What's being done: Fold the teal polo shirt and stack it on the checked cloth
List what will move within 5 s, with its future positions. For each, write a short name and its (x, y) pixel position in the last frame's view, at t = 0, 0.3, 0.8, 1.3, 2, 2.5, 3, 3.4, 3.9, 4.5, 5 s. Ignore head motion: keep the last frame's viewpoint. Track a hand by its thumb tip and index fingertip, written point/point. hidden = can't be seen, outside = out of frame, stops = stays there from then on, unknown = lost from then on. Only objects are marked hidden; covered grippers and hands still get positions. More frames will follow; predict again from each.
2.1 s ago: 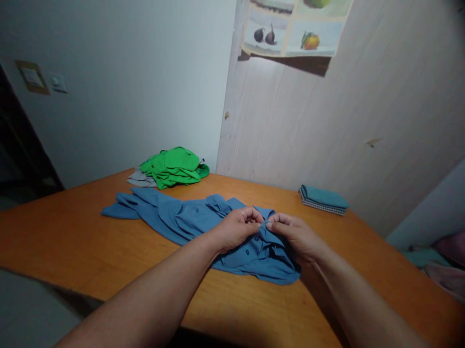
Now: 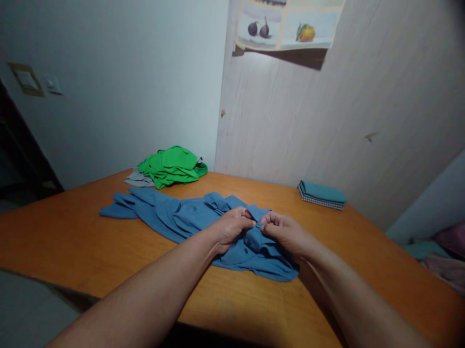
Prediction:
teal-blue polo shirt: (203, 224) (204, 222) (204, 222) (205, 225) (197, 221) (223, 230) (223, 219) (197, 227) (199, 234) (203, 236) (205, 237)
left hand: (258, 228)/(254, 222) (257, 229)/(254, 225) (256, 228)/(252, 214) (260, 223)/(260, 215) (232, 203)/(233, 195) (221, 211)/(221, 202) unknown
right hand: (261, 230)/(263, 228) (261, 230)/(263, 227) (260, 231)/(263, 230) (265, 222)/(270, 227) (267, 225)/(270, 233) (285, 217)/(286, 220) (285, 207)/(282, 207) (244, 253)/(239, 251) (289, 244)/(283, 238) (279, 273)/(273, 263) (294, 250)/(294, 250)

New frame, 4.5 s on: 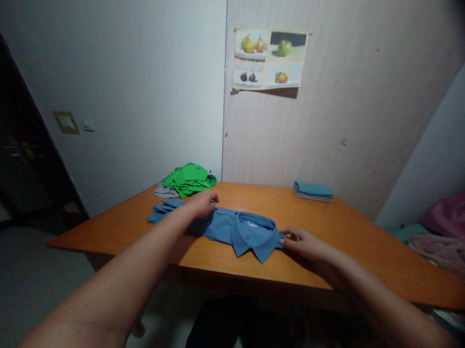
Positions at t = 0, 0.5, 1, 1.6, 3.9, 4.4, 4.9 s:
teal-blue polo shirt: (225, 227) (227, 227) (236, 212) (247, 202) (256, 243) (256, 247) (251, 241)
left hand: (214, 206)/(220, 205) (219, 217)/(222, 216) (203, 172)/(205, 170) (199, 157)/(202, 156) (217, 197)/(213, 201) (215, 216)/(211, 216) (196, 203)/(192, 202)
right hand: (283, 245)/(278, 241) (291, 227)/(291, 228) (297, 210)/(298, 208) (306, 182)/(308, 180) (295, 208)/(295, 207) (298, 227)/(301, 226) (307, 204)/(310, 207)

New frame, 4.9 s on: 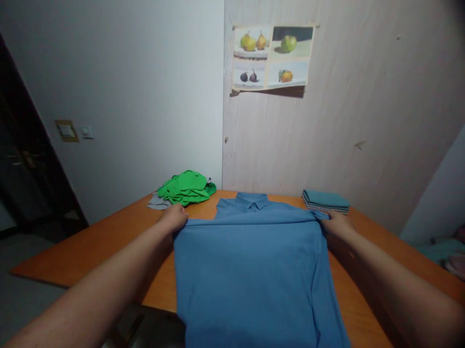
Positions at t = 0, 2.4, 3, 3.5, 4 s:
teal-blue polo shirt: (253, 266) (253, 258) (253, 258) (253, 258) (252, 255)
left hand: (191, 217)/(185, 216) (196, 237)/(194, 233) (214, 286)/(215, 276) (210, 287)/(210, 273) (255, 341)/(255, 314)

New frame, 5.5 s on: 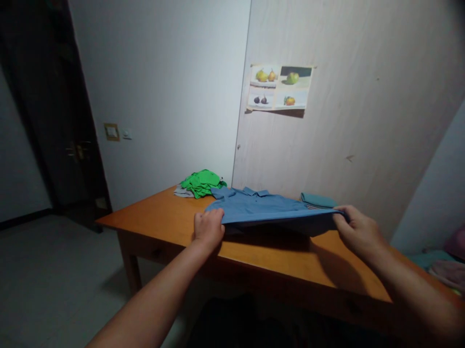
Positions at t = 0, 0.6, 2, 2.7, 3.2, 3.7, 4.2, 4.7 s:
teal-blue polo shirt: (265, 211) (259, 228) (255, 251) (255, 251) (248, 246) (252, 249) (251, 248) (252, 243)
left hand: (218, 224)/(222, 219) (194, 224)/(195, 227) (208, 230)/(206, 236) (216, 230)/(214, 227) (210, 201)/(208, 203) (219, 200)/(215, 200) (209, 191)/(207, 191) (226, 191)/(224, 195)
right hand: (335, 215)/(331, 213) (329, 249)/(337, 257) (329, 263)/(321, 271) (294, 232)/(297, 234) (274, 220)/(276, 217) stops

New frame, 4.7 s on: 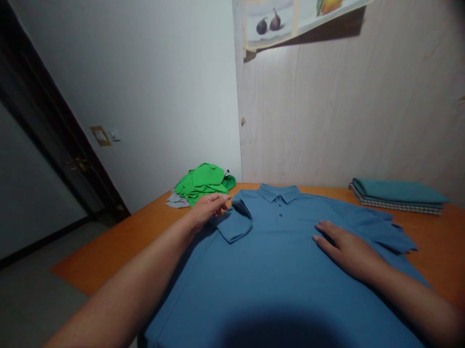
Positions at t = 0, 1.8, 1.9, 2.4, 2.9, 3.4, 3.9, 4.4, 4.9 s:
left hand: (228, 199)/(229, 201) (235, 183)/(232, 183) (235, 185)/(231, 187) (242, 181)/(239, 182) unknown

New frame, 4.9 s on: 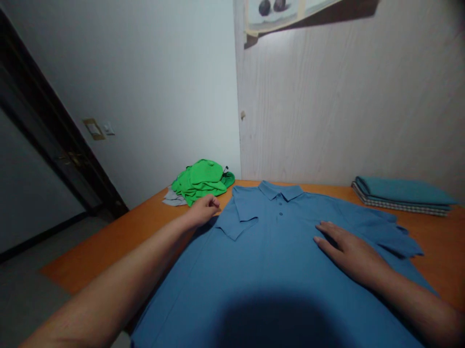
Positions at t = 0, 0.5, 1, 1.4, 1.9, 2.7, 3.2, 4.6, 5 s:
teal-blue polo shirt: (278, 269) (278, 269) (272, 257) (277, 253) (277, 254) (279, 256) (281, 257) (284, 255) (285, 258)
left hand: (216, 210)/(219, 207) (223, 221)/(219, 223) (225, 227)/(228, 223) (225, 228)/(226, 225) (225, 228)/(224, 226) (225, 228)/(226, 224) (225, 227)/(226, 224) (225, 228)/(225, 223) (212, 212)/(214, 215)
right hand: (317, 240)/(317, 229) (321, 241)/(317, 228) (251, 194)/(253, 198) (236, 191)/(240, 193) unknown

